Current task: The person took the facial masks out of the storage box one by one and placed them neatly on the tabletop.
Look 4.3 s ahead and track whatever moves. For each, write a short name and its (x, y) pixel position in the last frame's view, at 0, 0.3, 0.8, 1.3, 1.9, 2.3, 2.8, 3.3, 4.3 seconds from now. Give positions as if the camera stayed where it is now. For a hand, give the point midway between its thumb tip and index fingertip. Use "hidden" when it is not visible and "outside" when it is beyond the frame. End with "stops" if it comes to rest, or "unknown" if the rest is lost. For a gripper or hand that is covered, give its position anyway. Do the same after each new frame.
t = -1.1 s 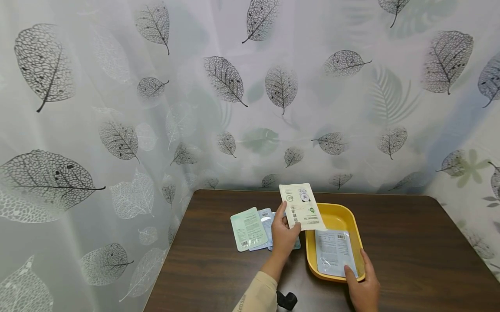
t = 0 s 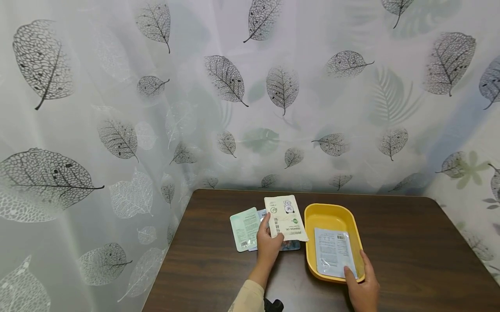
cream facial mask packet: (285, 218) (281, 221) (280, 229) (280, 237) (279, 239) stops
left hand: (277, 223) (273, 225) (272, 233) (273, 239) (273, 242) (275, 244) (276, 244) (276, 243) (274, 238)

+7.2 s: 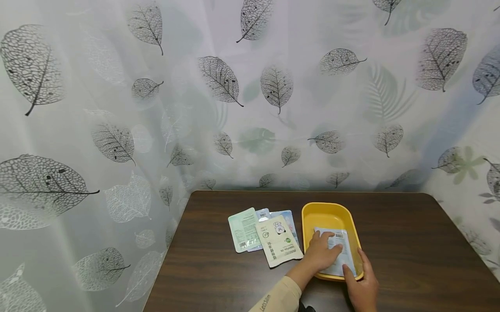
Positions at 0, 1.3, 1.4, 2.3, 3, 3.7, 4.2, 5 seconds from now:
pale blue facial mask packet: (334, 252) (336, 245) (336, 245) (334, 239) (329, 230) (318, 221) (306, 217) (283, 218)
left hand: (341, 241) (340, 241) (340, 241) (333, 236) (326, 226) (313, 217) (301, 214) (276, 214)

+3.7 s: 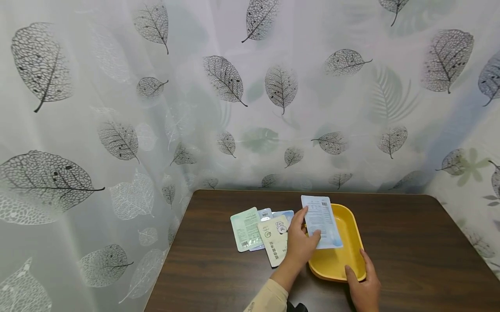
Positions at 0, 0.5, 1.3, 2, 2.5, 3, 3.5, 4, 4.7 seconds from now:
pale blue facial mask packet: (321, 222) (309, 218) (285, 218) (270, 230) (265, 237) (264, 240) stops
left hand: (316, 218) (304, 214) (279, 214) (264, 225) (259, 233) (256, 236) (255, 239) stops

